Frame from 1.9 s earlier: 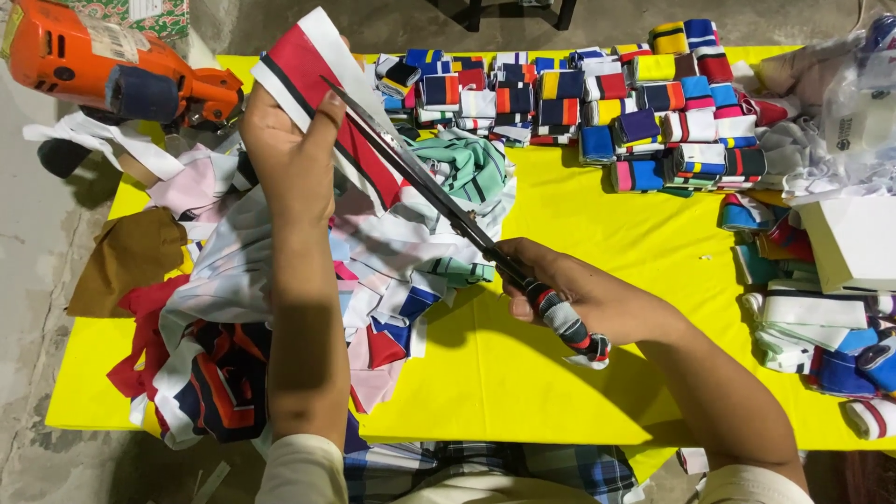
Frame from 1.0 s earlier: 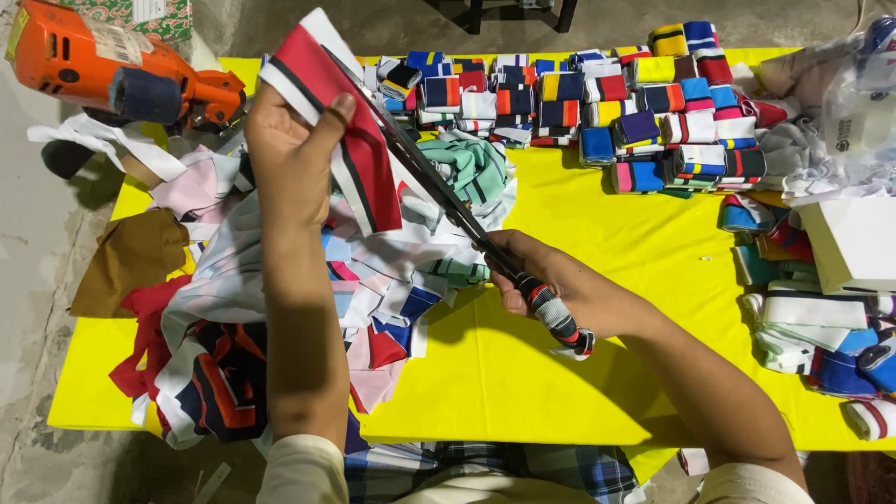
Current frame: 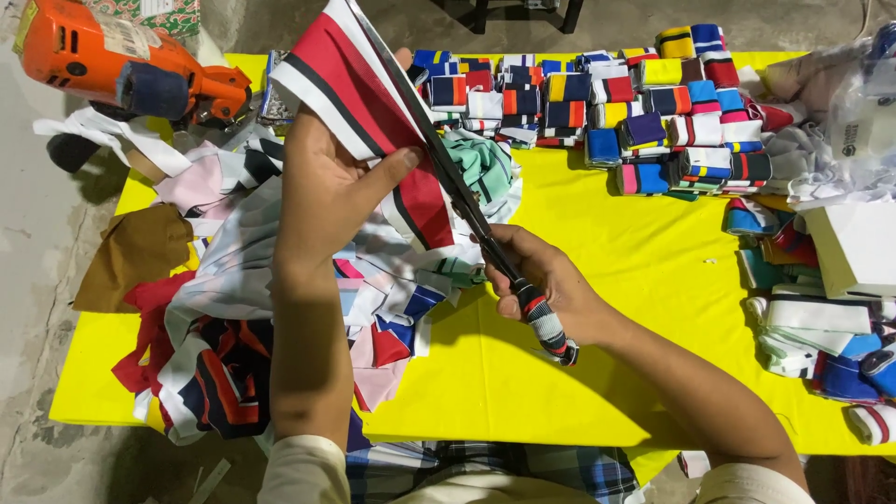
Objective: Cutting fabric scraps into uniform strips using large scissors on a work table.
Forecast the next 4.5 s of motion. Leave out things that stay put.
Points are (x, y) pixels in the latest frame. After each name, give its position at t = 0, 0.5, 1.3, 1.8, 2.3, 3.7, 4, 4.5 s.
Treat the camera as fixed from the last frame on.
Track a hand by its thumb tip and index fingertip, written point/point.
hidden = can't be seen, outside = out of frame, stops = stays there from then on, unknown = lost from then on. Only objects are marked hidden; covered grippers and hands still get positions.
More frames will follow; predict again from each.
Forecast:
large black scissors with fabric-wrapped handles: (466, 204) (466, 211) (454, 221) (455, 218) stops
red, white and black striped fabric strip: (371, 115) (388, 126) (347, 100) (360, 104) (365, 109) (374, 118) stops
left hand: (416, 150)/(381, 70) (429, 159)/(398, 100) (372, 104)/(319, 62) (389, 114)/(326, 40) (405, 122)/(327, 41) (417, 134)/(346, 40) (413, 131)/(338, 36) (411, 128)/(344, 40)
right hand: (491, 302)/(474, 239) (484, 305)/(468, 241) (477, 317)/(464, 251) (484, 314)/(463, 256) (494, 318)/(459, 257) (489, 314)/(461, 255) (482, 309)/(462, 254) (482, 307)/(465, 257)

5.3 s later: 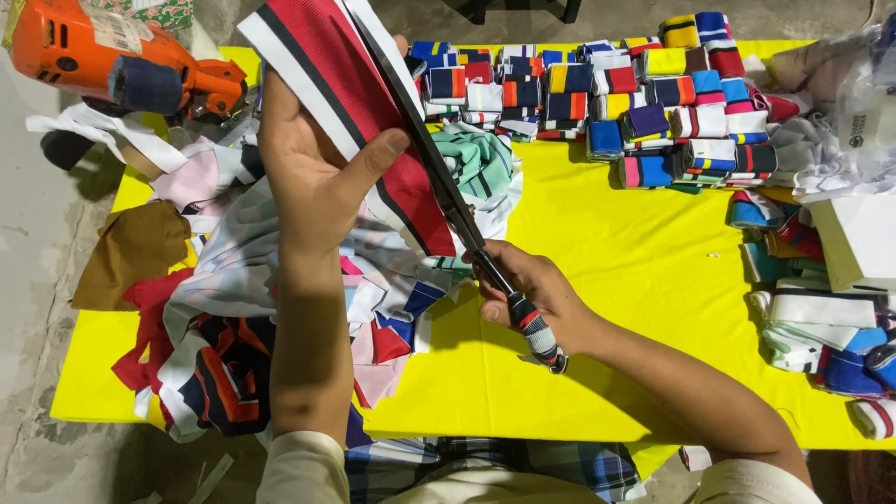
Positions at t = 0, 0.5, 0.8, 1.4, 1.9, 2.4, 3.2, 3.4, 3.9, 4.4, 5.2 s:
large black scissors with fabric-wrapped handles: (461, 217) (469, 220) (477, 218) (479, 219) (472, 220) (475, 222) (479, 223) (478, 224) (479, 228) (463, 232) (467, 233)
red, white and black striped fabric strip: (357, 112) (369, 113) (394, 120) (392, 122) (383, 116) (390, 115) (404, 120) (405, 120) (394, 118) (370, 131) (375, 126)
left hand: (408, 130)/(331, 30) (422, 145)/(350, 37) (435, 155)/(374, 60) (442, 159)/(373, 59) (414, 125)/(352, 35) (426, 129)/(369, 45) (438, 154)/(391, 77) (440, 155)/(393, 80) (427, 155)/(379, 60) (373, 100)/(345, 75) (396, 110)/(371, 45)
right hand: (478, 307)/(462, 259) (485, 314)/(466, 258) (487, 311)/(473, 260) (488, 309)/(474, 254) (489, 317)/(469, 254) (486, 311)/(470, 261) (493, 315)/(473, 265) (490, 313)/(479, 278) (493, 323)/(475, 264) (479, 330)/(461, 268) (487, 333)/(460, 267)

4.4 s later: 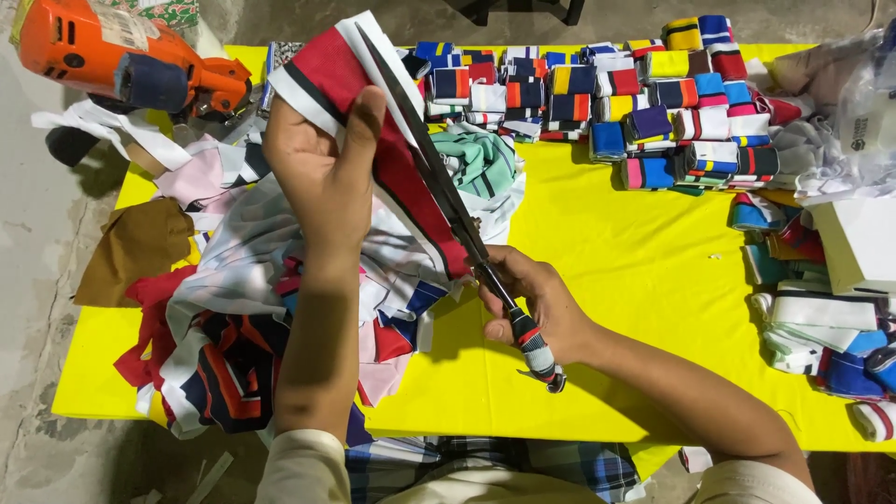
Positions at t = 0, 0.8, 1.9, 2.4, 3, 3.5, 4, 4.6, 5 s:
large black scissors with fabric-wrapped handles: (466, 231) (471, 232) (469, 230) (471, 231) (469, 231) (474, 231) (474, 229) (521, 221) (508, 213)
red, white and black striped fabric strip: (375, 129) (380, 124) (378, 121) (379, 121) (374, 125) (387, 124) (386, 125) (259, 120) (136, 118)
left hand: (378, 98)/(350, 74) (402, 109)/(377, 43) (406, 113)/(405, 63) (405, 113)/(397, 61) (410, 121)/(403, 84) (426, 125)/(435, 78) (428, 126)/(420, 75) (221, 63)/(146, 35) (120, 89)/(14, 92)
right hand: (482, 329)/(464, 267) (490, 332)/(463, 266) (477, 320)/(467, 271) (487, 326)/(471, 275) (484, 328)/(471, 270) (485, 324)/(471, 269) (483, 315)/(472, 269) (566, 300)/(537, 240) (535, 269)/(540, 227)

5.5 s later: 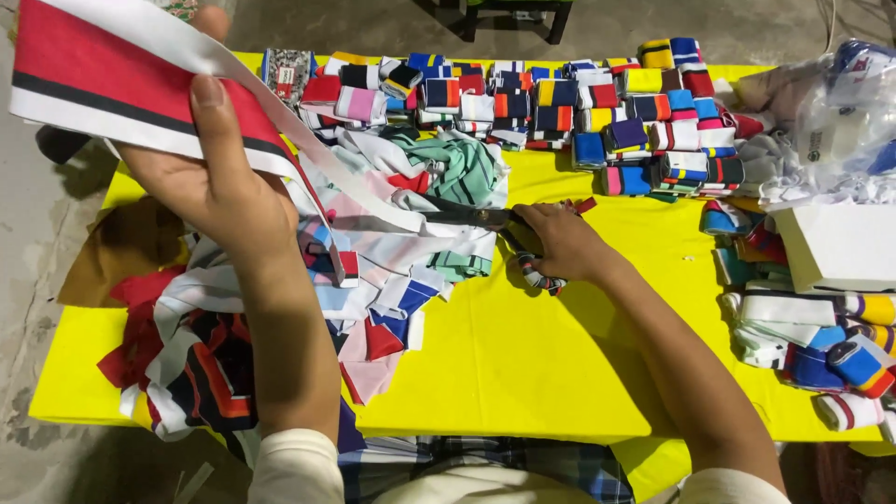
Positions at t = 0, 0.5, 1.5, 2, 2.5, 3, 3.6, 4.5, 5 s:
large black scissors with fabric-wrapped handles: (490, 218) (491, 217) (492, 216) (511, 228) stops
red, white and black striped fabric strip: (189, 101) (227, 96) (416, 152) (484, 191) (494, 172) (504, 204) (458, 194) (504, 199) (491, 216)
left hand: (208, 83)/(112, 52) (268, 93)/(160, 44) (412, 161)/(424, 138) (477, 229)/(500, 185) (484, 189)/(504, 165) (503, 213)/(495, 271) (446, 126)/(447, 108) (494, 218)/(511, 205) (488, 196)/(502, 223)
right hand: (524, 266)/(512, 209) (522, 265)/(512, 208) (534, 267)/(515, 209) (497, 245)/(482, 186) (514, 237)/(495, 213) (520, 208)/(488, 210) (513, 296)/(524, 332) (535, 218)/(488, 189) (519, 233)/(476, 206)

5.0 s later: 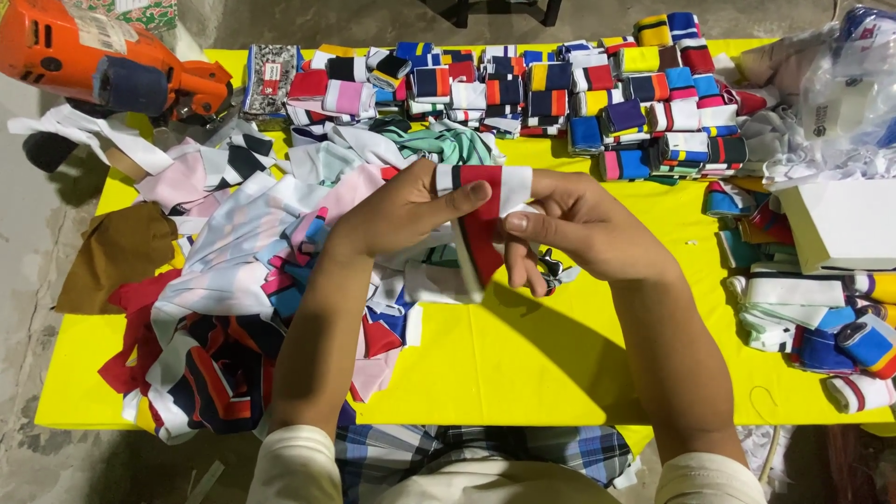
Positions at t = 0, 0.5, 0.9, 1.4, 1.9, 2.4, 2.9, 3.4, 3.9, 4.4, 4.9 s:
large black scissors with fabric-wrapped handles: (501, 223) (501, 223) (501, 223) (501, 223) (501, 223) (496, 215) (490, 214) (486, 212) (487, 205) (484, 200) (543, 133)
red, white and black striped fabric strip: (483, 207) (463, 193) (364, 139) (256, 135) (305, 140) (383, 156) (373, 156) (409, 163) (422, 195) (436, 209) (420, 202)
left hand: (479, 187)/(496, 213) (481, 155)/(474, 203) (320, 72)/(346, 97) (173, 56)/(208, 69) (272, 65)/(296, 90) (402, 118)/(404, 159) (391, 119)/(399, 151) (439, 135)/(436, 160) (434, 177)/(433, 202) (448, 196)/(441, 218) (414, 171)/(421, 199)
right hand: (511, 224)/(467, 198) (510, 200)/(498, 197) (535, 192)/(525, 199) (629, 166)/(619, 160) (652, 218)/(629, 208) (537, 236)/(523, 210) (542, 253)/(514, 213) (536, 255)/(508, 206) (532, 259)/(515, 199) (546, 247)/(509, 191) (591, 210)/(581, 123)

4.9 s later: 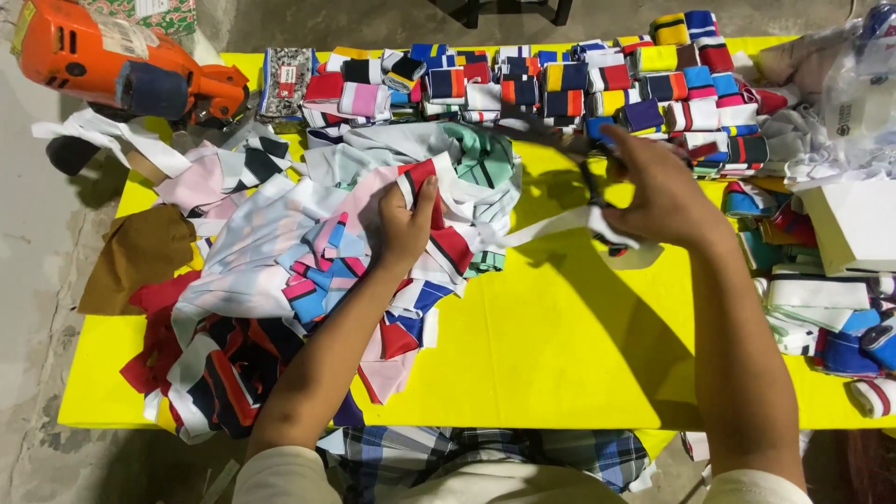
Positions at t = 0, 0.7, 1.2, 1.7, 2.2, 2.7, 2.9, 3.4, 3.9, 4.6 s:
large black scissors with fabric-wrapped handles: (567, 141) (712, 82) (864, 95) (547, 195) (507, 220) (499, 228) (502, 228) (490, 232) (505, 225) (479, 222)
red, white and black striped fabric strip: (435, 207) (427, 205) (409, 207) (431, 209) (411, 168) (399, 165) (393, 151) (408, 148) (422, 138) (427, 154)
left hand: (429, 177)/(436, 204) (417, 167)/(415, 186) (372, 164)/(387, 173) (432, 168)/(442, 192) (397, 106)/(406, 119) (389, 102)/(397, 91) (383, 99)/(387, 85) (423, 121)/(413, 99) (452, 140)/(425, 99) (416, 101)/(401, 125)
right hand: (607, 215)/(597, 128) (661, 167)/(740, 76) (776, 163)/(888, 138) (556, 245)/(546, 233) (527, 285)/(505, 250) (525, 293)/(502, 245) (528, 292)/(504, 248) (523, 302)/(503, 250) (528, 286)/(495, 248) (496, 292)/(481, 239)

